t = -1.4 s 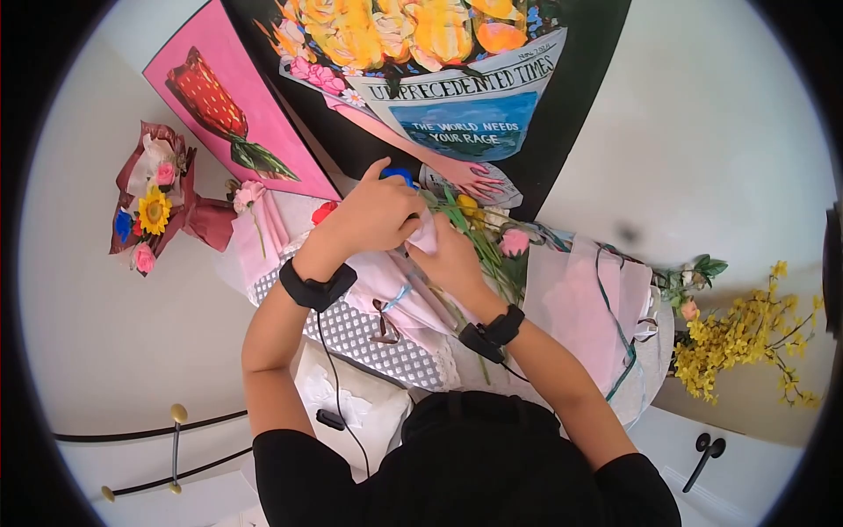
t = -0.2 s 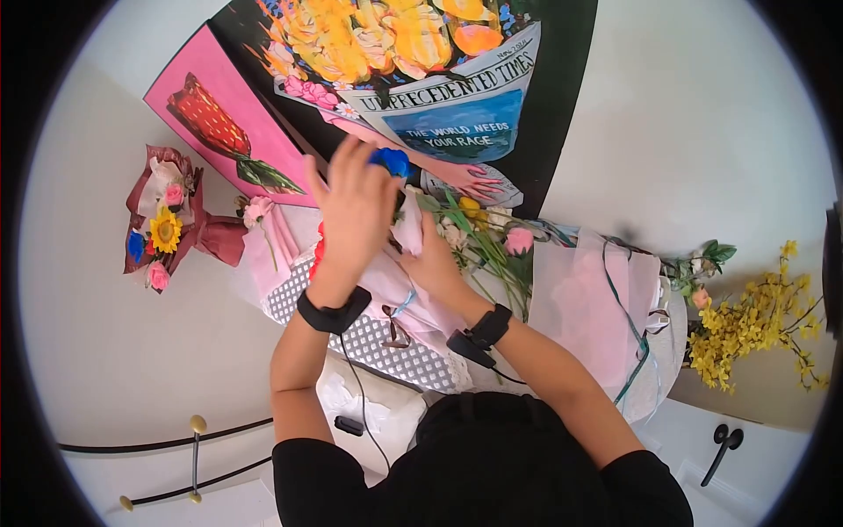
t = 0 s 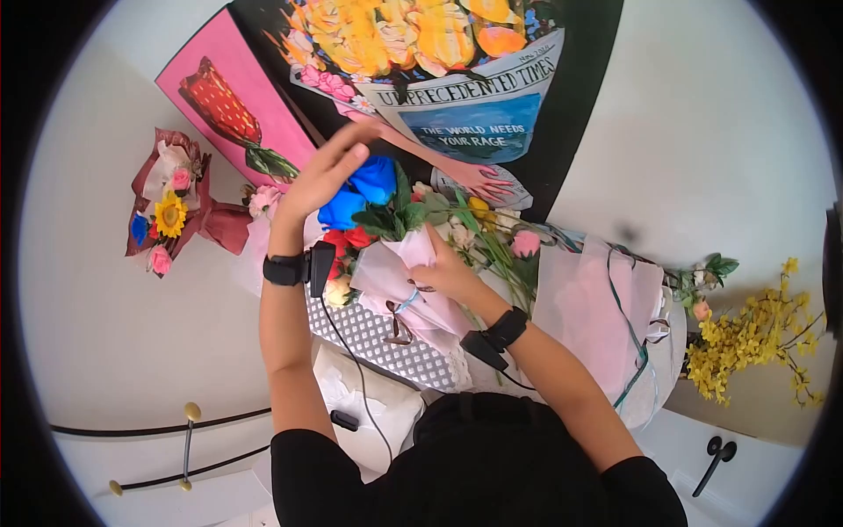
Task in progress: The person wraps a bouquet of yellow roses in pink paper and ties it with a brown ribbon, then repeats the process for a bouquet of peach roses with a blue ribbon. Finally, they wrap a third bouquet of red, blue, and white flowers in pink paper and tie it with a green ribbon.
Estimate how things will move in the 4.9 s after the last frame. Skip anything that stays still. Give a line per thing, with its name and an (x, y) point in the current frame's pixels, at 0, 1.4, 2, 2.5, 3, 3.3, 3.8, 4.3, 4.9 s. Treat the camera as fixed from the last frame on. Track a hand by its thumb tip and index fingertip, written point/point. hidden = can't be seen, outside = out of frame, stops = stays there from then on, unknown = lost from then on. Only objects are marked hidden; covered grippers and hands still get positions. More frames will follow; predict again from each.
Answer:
blue rose bouquet wrapped in pink paper: (402, 237) (382, 264) (386, 259) (383, 258) (377, 258) stops
left hand: (363, 141)/(376, 143) (355, 220)/(361, 213) (408, 235)/(405, 224) (398, 221)/(396, 219) (403, 238)/(394, 227) (395, 247)/(397, 226) (383, 259)/(394, 239) (384, 256)/(391, 246) (377, 252)/(392, 240)
right hand: (411, 271)/(409, 228) (414, 302)/(411, 279) (409, 282)/(420, 269) (437, 279)/(439, 279) (417, 291)/(415, 256) (417, 288)/(408, 253) (419, 278)/(414, 251) (421, 285)/(412, 256) (424, 288)/(413, 259)

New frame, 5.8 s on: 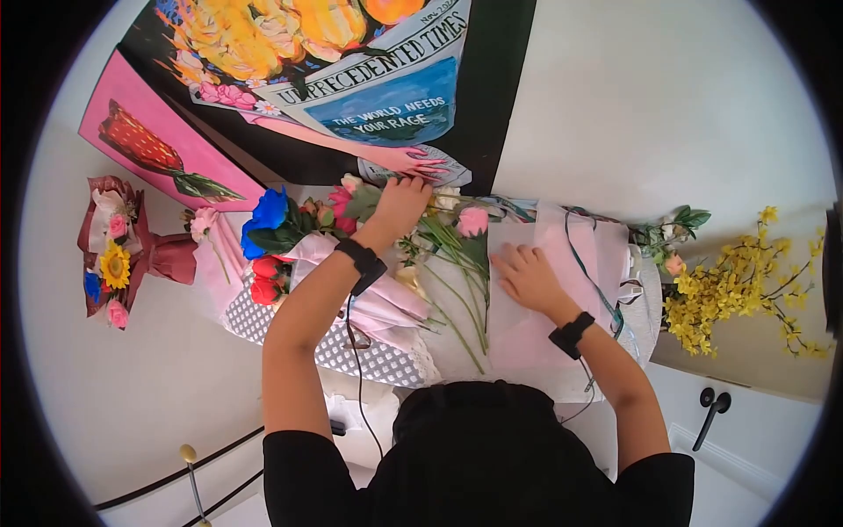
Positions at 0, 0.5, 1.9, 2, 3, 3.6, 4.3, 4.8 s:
hot pink flower stem: (342, 204) (402, 197) (481, 197) stops
bunch of peach roses and mixed flowers: (408, 244) (408, 244) (394, 238) (397, 237) (442, 189) (447, 187) (427, 206) (454, 185)
large white rose stem: (372, 228) (372, 228) (405, 172) (406, 169) (410, 166) (408, 165) (390, 189) (376, 208)
peach tulip with green leaves: hidden hidden (334, 199) (334, 199) (340, 184) (354, 192) (338, 183) (357, 183)
left hand: (416, 202)/(424, 188) (470, 286)/(485, 269) (411, 258)/(401, 248) (421, 263)/(411, 249) (417, 217)/(394, 196) (428, 223)/(397, 188) (407, 223)/(372, 185) (390, 246)/(385, 240)
right hand: (506, 278)/(504, 256) (499, 230)/(483, 245) (435, 209)/(440, 212) (436, 207)/(439, 207) (466, 206)/(453, 204) (467, 203)/(453, 200) (461, 219)/(451, 208) (472, 198)/(461, 201)

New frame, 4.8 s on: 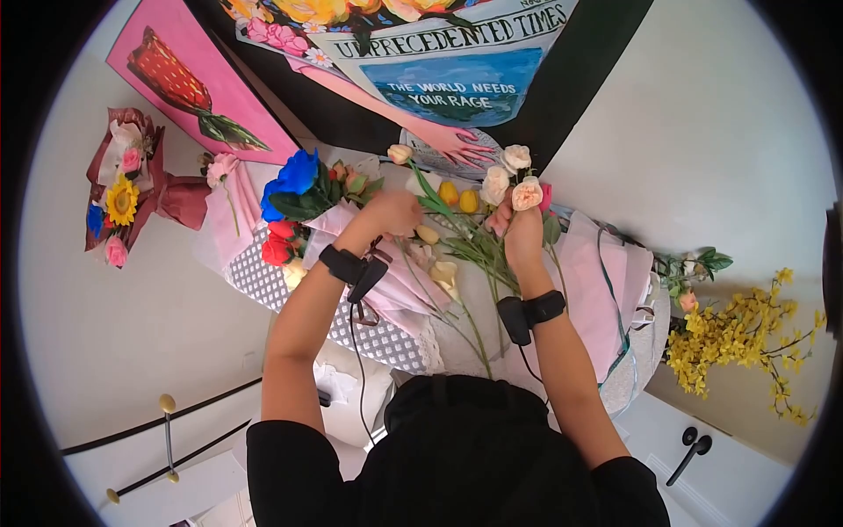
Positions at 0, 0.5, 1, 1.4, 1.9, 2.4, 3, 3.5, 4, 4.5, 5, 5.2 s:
bunch of peach roses and mixed flowers: (515, 179) (518, 196) (470, 213) (500, 169) (488, 144) (527, 122) (627, 131) (589, 159) (704, 199) (661, 203) (652, 204) (650, 206)
large white rose stem: (421, 184) (421, 184) (421, 184) (421, 184) (421, 184) (421, 184) (421, 184) (421, 184) (421, 184) (411, 170) (399, 191) (399, 194)
small pink rose stem: (391, 216) (391, 216) (391, 216) (391, 216) (391, 216) (391, 216) (391, 216) (391, 216) (391, 216) (381, 180) (380, 194) (381, 194)
peach tulip with green leaves: (399, 154) (399, 154) hidden hidden hidden hidden (416, 165) (524, 132) (675, 143) (626, 159) (618, 166) (616, 168)
left hand: (420, 226)/(414, 219) (425, 254)/(432, 232) (470, 164)/(469, 153) (446, 130)/(453, 102) (469, 160)/(463, 127) (442, 76)/(451, 80) (412, 152)/(411, 158) (481, 119)/(486, 120) (445, 227)/(454, 210) (435, 215)/(444, 206) (435, 238)/(437, 232) (415, 222)/(416, 221)
right hand: (516, 194)/(504, 195) (498, 202)/(492, 193) (460, 218)/(446, 199) (475, 175)/(457, 172) (478, 157)/(440, 170) (470, 154)/(454, 159) (582, 160)/(587, 186) (529, 174)/(522, 180) (660, 182)/(649, 152) (634, 202)/(623, 196) (619, 212)/(611, 214) (615, 215)/(610, 219)

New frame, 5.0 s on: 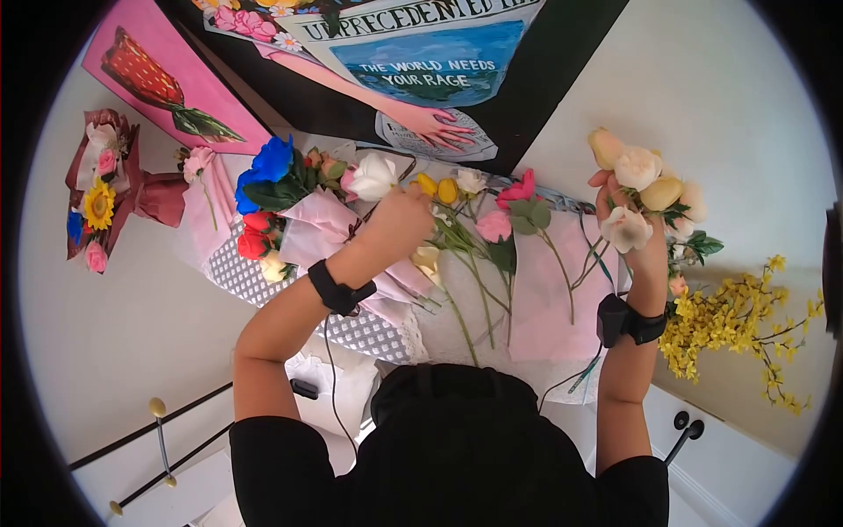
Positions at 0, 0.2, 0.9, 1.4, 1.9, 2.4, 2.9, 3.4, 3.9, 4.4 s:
bunch of peach roses and mixed flowers: (643, 187) (641, 189) (649, 186) (593, 191) (580, 196) (535, 188) (550, 169) (548, 177) (585, 163) (591, 152)
large white rose stem: (373, 177) (372, 180) (371, 190) (371, 190) (371, 190) (393, 63) (387, 119) (383, 176) (397, 175) (543, 111)
small pink rose stem: (350, 180) (354, 181) (495, 183) (491, 199) stops
peach tulip with green leaves: (606, 146) (604, 148) (616, 143) (553, 155) (541, 160) hidden hidden hidden hidden hidden
yellow tulips: (437, 188) (437, 188) (437, 188) (433, 163) (427, 135) (421, 105) (499, 114) (522, 142) (563, 122) (596, 113)
left hand: (413, 224)/(416, 218) (393, 207)/(394, 207) (497, 231)/(512, 220) (431, 200)/(455, 185) (429, 222)/(440, 216) (463, 172)/(490, 151) (442, 109)/(482, 73) (507, 155)/(517, 136) (401, 180)/(394, 169) (486, 127)/(483, 102)
right hand: (608, 195)/(599, 196) (603, 198)/(597, 202) (618, 171)/(601, 174) (568, 200)/(560, 212) (555, 202)/(549, 210) (487, 228)/(484, 179) (509, 199)/(504, 161) (519, 190)/(530, 142) (559, 170)/(538, 155) (550, 180)/(535, 159)

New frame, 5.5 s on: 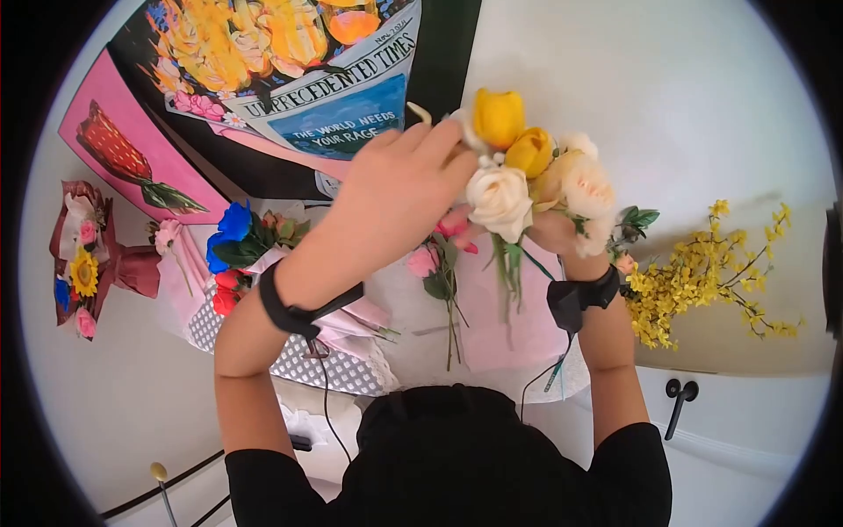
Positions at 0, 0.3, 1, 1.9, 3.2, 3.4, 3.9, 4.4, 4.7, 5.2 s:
hot pink flower stem: (456, 227) (456, 227) (408, 229) (400, 246) stops
bunch of peach roses and mixed flowers: (533, 174) (608, 155) (661, 176) (634, 196) (522, 233) (533, 222) (449, 252) (448, 245) (437, 249) (433, 246)
large white rose stem: (468, 129) (525, 121) (647, 120) (608, 144) hidden hidden hidden hidden hidden hidden
pink rose stem: (423, 261) (416, 263) (399, 269) (382, 282) stops
yellow tulips: (511, 132) (621, 117) (681, 137) (641, 162) (500, 212) (511, 202) (436, 231) (434, 224) (421, 232) (417, 231)
cream calla lily: (421, 116) (567, 116) (625, 116) (586, 152) hidden hidden hidden hidden hidden hidden
pink wrapping paper sheet: (507, 303) (507, 303) (507, 303) (500, 290) (467, 301) (461, 300) (464, 306) (466, 307) (485, 297) (490, 280)
left hand: (444, 184)/(455, 164) (484, 220)/(486, 211) (463, 264)/(453, 248) (463, 245)/(455, 238) (428, 289)/(446, 266) (429, 294)/(455, 278) (437, 303)/(447, 284) (427, 313)/(446, 304) (449, 303)/(461, 294) (467, 275)/(466, 270)
right hand: (509, 196)/(492, 171) (579, 178)/(562, 168) (643, 208)/(627, 195) (603, 227)/(599, 214) (524, 263)/(515, 260) (514, 245)/(506, 242) (434, 253)/(430, 246) (434, 255)/(431, 251) (445, 273)/(442, 276) (506, 286)/(493, 293)

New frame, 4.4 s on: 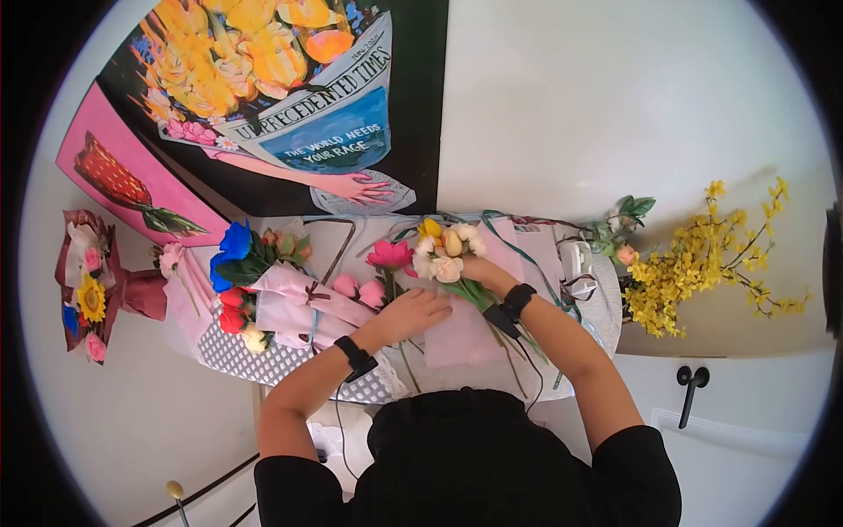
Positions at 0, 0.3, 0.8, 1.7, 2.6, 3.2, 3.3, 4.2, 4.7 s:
bunch of peach roses and mixed flowers: (447, 250) (436, 255) (431, 252) (434, 253) (428, 256) (414, 251) (413, 251) (417, 250) (411, 244)
yellow tulips: (431, 231) (419, 239) (414, 239) (414, 237) (409, 240) (396, 243) stops
pink wrapping paper sheet: (468, 310) (487, 298) (490, 282) (493, 282) (485, 275) (463, 281) (463, 281) (462, 290) (459, 279)
left hand: (430, 319)/(447, 309) (451, 307)/(462, 297) (466, 278)/(464, 273) (481, 319)/(494, 288) (478, 314)/(478, 276) (456, 291)/(459, 271) (445, 288)/(447, 269) (429, 306)/(440, 294) (438, 301)/(439, 292)
right hand: (433, 261)/(430, 257) (445, 278)/(443, 281) (505, 286)/(494, 294) (517, 255)/(521, 241) (494, 277)/(494, 253) (469, 306)/(454, 281) (469, 306)/(453, 282) (502, 314)/(489, 287) (507, 309)/(487, 282)

